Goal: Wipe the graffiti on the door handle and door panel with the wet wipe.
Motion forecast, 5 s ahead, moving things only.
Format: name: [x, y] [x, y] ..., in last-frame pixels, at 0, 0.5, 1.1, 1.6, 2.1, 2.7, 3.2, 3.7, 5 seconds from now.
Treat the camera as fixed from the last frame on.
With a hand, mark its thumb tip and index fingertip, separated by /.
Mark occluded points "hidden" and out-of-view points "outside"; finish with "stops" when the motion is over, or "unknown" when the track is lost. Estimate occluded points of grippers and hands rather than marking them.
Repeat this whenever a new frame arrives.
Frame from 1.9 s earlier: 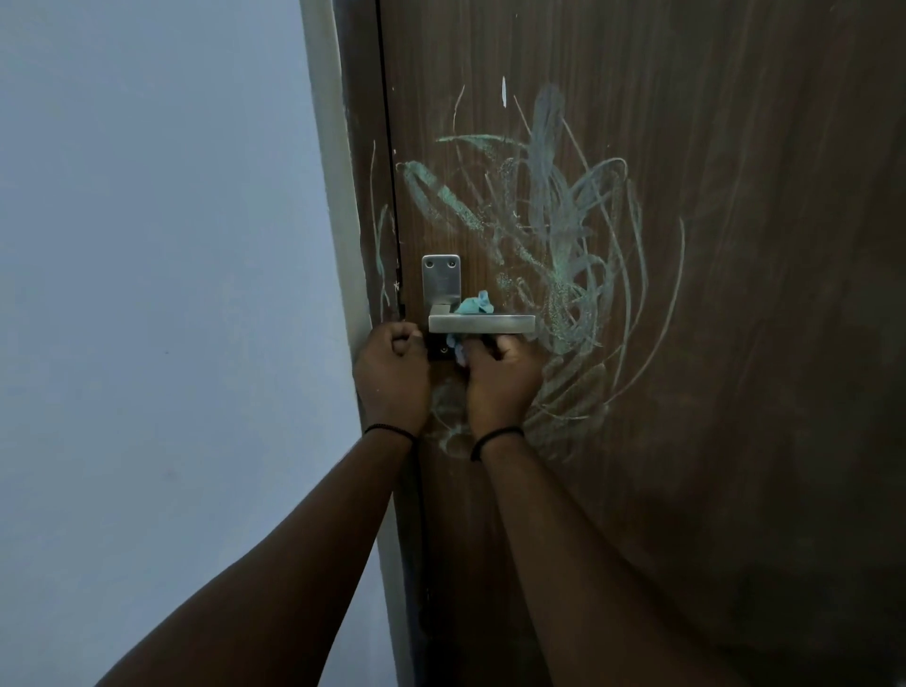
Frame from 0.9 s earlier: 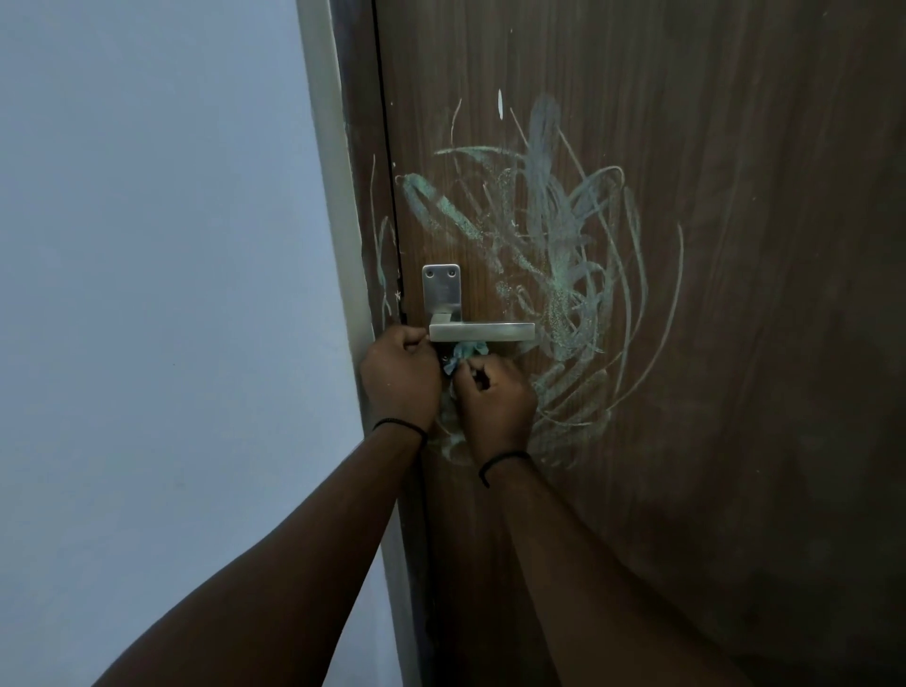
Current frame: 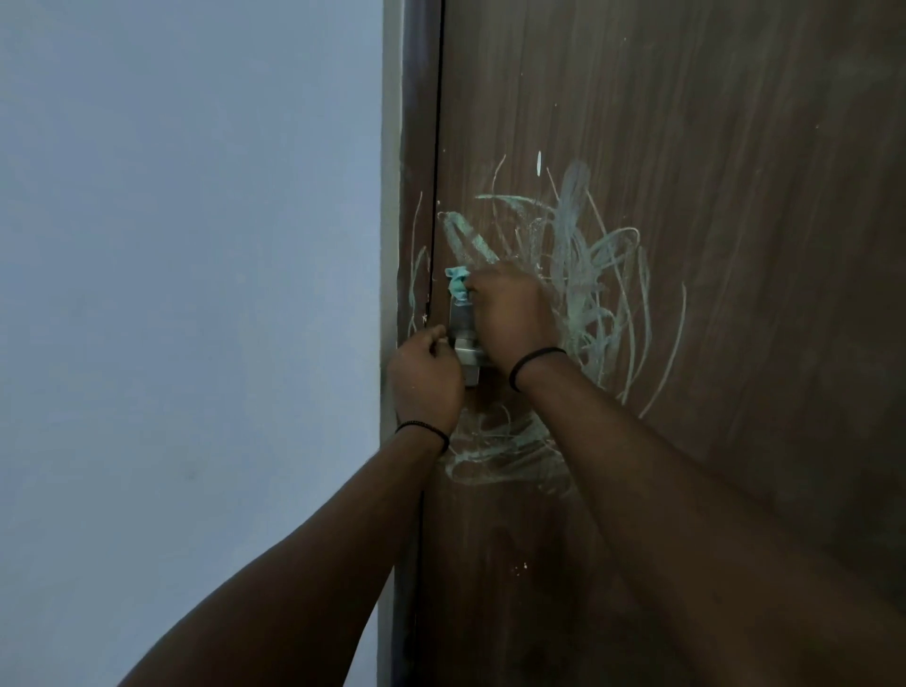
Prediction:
crumpled light blue wet wipe: [459, 283] [453, 284] [466, 292] [489, 314] [461, 303] [460, 283] [470, 300] [555, 366] [460, 387]
left hand: [437, 336]/[441, 321] [440, 309]/[445, 285] [444, 298]/[455, 289] [471, 305]/[479, 302] [426, 330]/[434, 336] [421, 389]/[431, 377] [424, 369]/[430, 359] [430, 368]/[438, 359] [435, 375]/[441, 401]
right hand: [486, 292]/[473, 293] [463, 305]/[449, 305] [474, 298]/[464, 284] [502, 313]/[490, 319] [503, 301]/[485, 297] [468, 281]/[458, 283] [487, 293]/[488, 303] [559, 371]/[556, 369] [444, 405]/[432, 398]

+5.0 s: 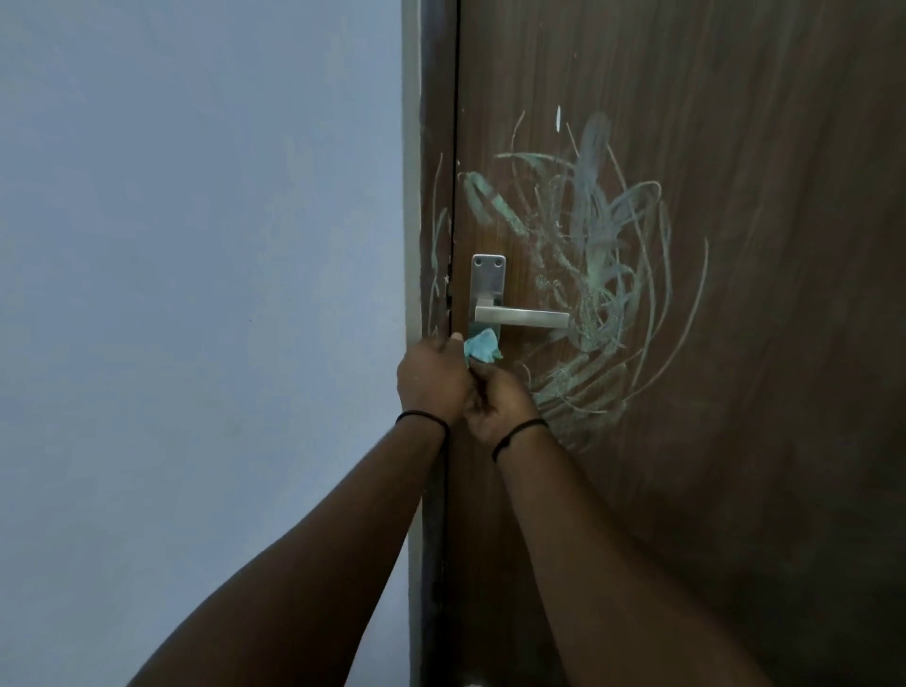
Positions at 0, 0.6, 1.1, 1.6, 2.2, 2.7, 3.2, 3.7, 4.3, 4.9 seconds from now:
crumpled light blue wet wipe: [481, 346] [472, 262] [470, 339] [507, 365] [523, 360] [492, 318] [479, 314] [484, 318] [540, 322] [550, 327]
left hand: [457, 333]/[464, 358] [464, 259]/[461, 240] [461, 341]/[458, 333] [509, 373]/[508, 369] [517, 360]/[522, 354] [468, 321]/[468, 321] [453, 326]/[457, 325] [454, 310]/[475, 315] [484, 304]/[483, 305] [479, 306]/[482, 304]
right hand: [466, 363]/[455, 357] [527, 390]/[517, 378] [520, 430]/[508, 426] [525, 359]/[516, 349] [536, 366]/[525, 348] [508, 317]/[499, 314] [494, 307]/[477, 310] [499, 328]/[495, 324] [548, 336]/[538, 316] [545, 340]/[545, 326]

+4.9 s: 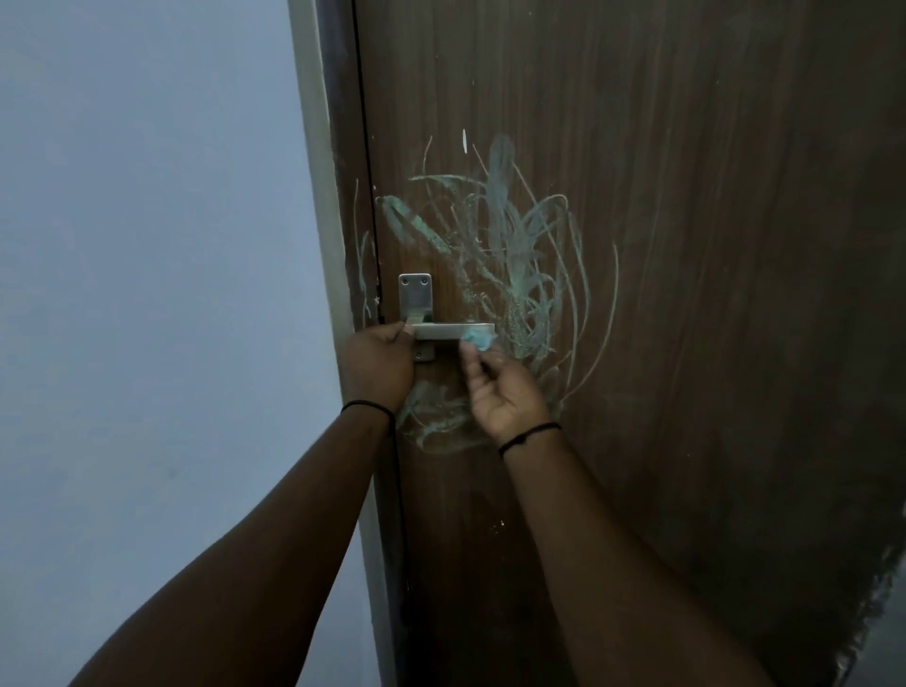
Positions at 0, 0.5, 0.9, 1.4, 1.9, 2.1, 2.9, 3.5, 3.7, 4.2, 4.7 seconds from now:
crumpled light blue wet wipe: [478, 339] [451, 273] [387, 237] [387, 257] [418, 241] [415, 151] [455, 188] [473, 121] [468, 216] [474, 255] [469, 267]
left hand: [408, 324]/[412, 322] [395, 305]/[401, 279] [408, 323]/[405, 279] [407, 320]/[406, 279] [406, 313]/[406, 274] [401, 287]/[397, 246] [420, 276]/[409, 230] [442, 238]/[432, 194] [445, 240]/[432, 195] [427, 267]/[425, 215] [425, 274]/[420, 227]
right hand: [475, 352]/[473, 338] [454, 277]/[459, 269] [405, 250]/[396, 241] [407, 275]/[400, 270] [442, 253]/[430, 242] [441, 191]/[424, 152] [463, 230]/[467, 185] [474, 171]/[489, 116] [484, 263]/[479, 214] [495, 297]/[486, 250] [489, 302]/[478, 258]

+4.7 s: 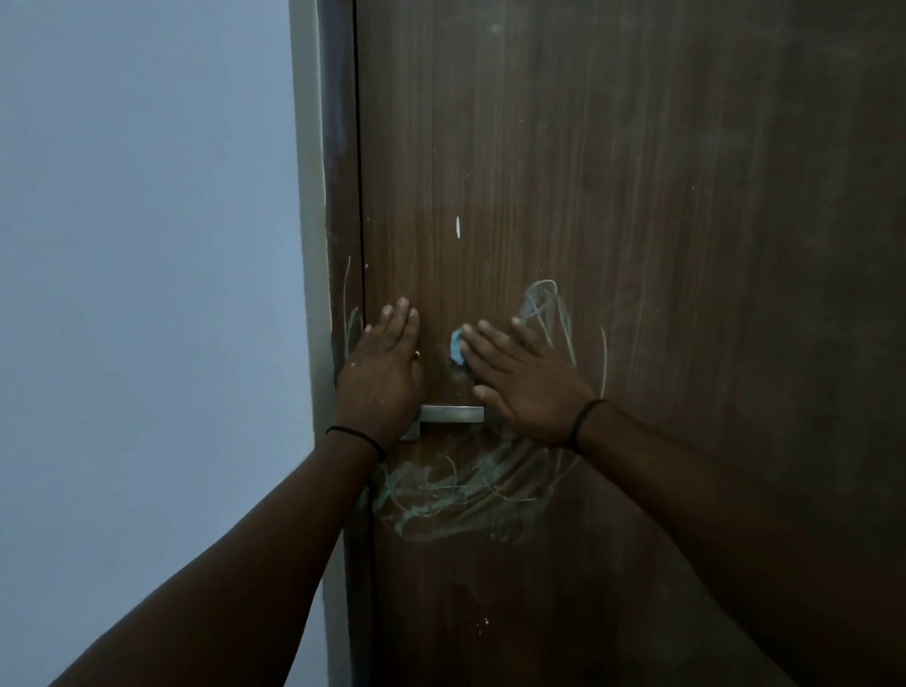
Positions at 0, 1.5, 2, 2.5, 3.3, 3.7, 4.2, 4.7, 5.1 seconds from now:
crumpled light blue wet wipe: [459, 346] [542, 294] [543, 277] [504, 237] [513, 319] [470, 362] [502, 349] [486, 387] [509, 400]
left hand: [414, 353]/[410, 305] [449, 343]/[452, 294] [440, 362]/[446, 311] [441, 361]/[445, 311] [420, 379]/[424, 335] stops
right hand: [479, 383]/[468, 337] [536, 336]/[551, 289] [525, 324]/[552, 278] [492, 282]/[515, 236] [525, 362]/[527, 315] [490, 396]/[478, 355] [518, 360]/[511, 353] [498, 397]/[491, 385] [515, 410]/[511, 401]

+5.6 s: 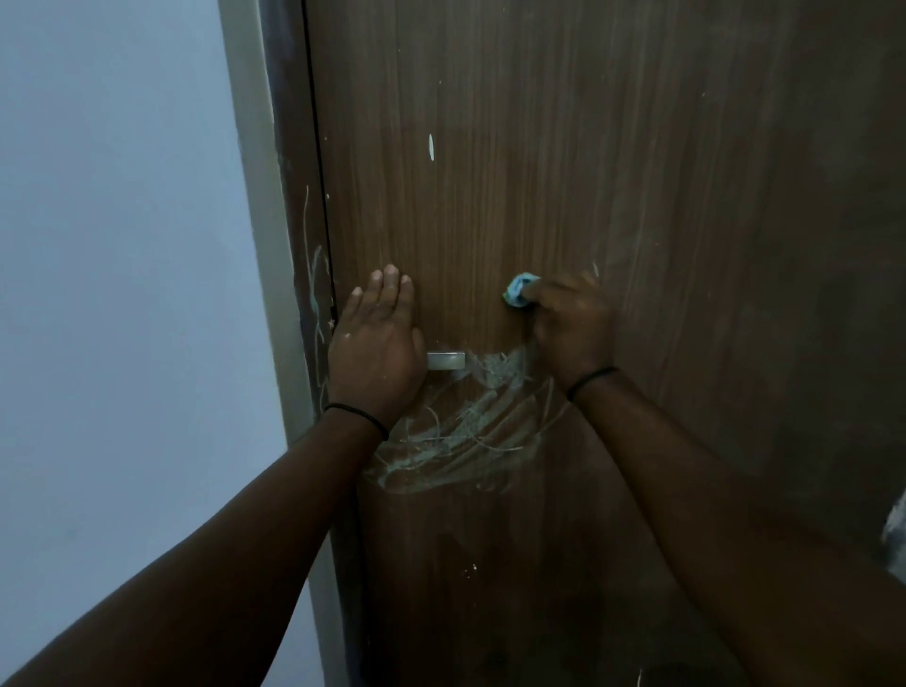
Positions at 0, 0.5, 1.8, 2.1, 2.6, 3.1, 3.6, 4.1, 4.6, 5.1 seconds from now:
crumpled light blue wet wipe: [520, 290] [507, 295] [556, 340] [586, 310] [586, 312] [560, 321] [551, 334] [598, 336] [541, 334] [501, 372]
left hand: [408, 324]/[400, 277] [465, 309]/[465, 259] [470, 316]/[463, 271] [472, 316]/[464, 270] [473, 314]/[464, 269] [473, 313]/[464, 268] [474, 317]/[464, 271] [470, 317]/[465, 271] [460, 315]/[465, 275] [446, 319]/[438, 274]
right hand: [538, 297]/[526, 296] [519, 303]/[510, 302] [561, 361]/[554, 348] [598, 311]/[590, 293] [582, 317]/[582, 305] [572, 331]/[571, 328] [558, 344]/[557, 352] [606, 344]/[603, 350] [548, 345]/[546, 352] [518, 383]/[511, 385]

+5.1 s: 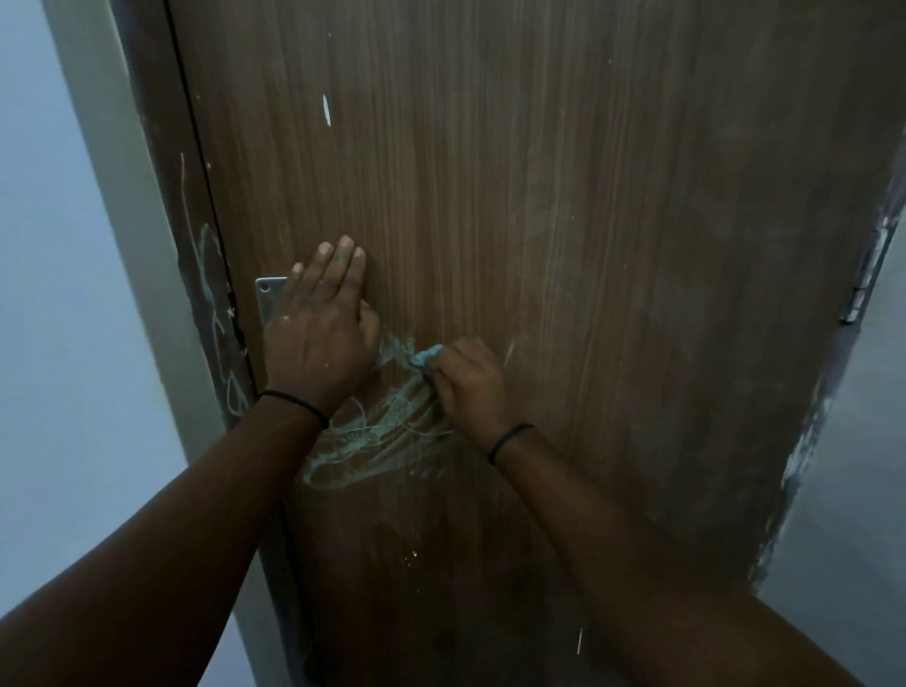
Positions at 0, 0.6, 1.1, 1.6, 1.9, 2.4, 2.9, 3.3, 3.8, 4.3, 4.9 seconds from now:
crumpled light blue wet wipe: [426, 356] [433, 309] [388, 361] [391, 333] [365, 333] [377, 358] [344, 365] [331, 339] [349, 321] [375, 321] [370, 329]
left hand: [359, 302]/[350, 253] [355, 308]/[355, 253] [332, 302]/[351, 250] [314, 291]/[346, 250] [313, 297]/[346, 252] [317, 305]/[350, 257] [286, 262]/[321, 243] [291, 271]/[325, 247] [288, 273]/[322, 247] [245, 273]/[255, 238] [255, 305]/[259, 268]
right hand: [444, 366]/[436, 368] [446, 316]/[439, 323] [403, 372]/[395, 369] [399, 343]/[401, 340] [370, 347]/[383, 358] [380, 370]/[383, 376] [348, 372]/[347, 374] [351, 375]/[341, 355] [359, 343]/[364, 345] [388, 333]/[385, 322] [384, 341]/[386, 336]

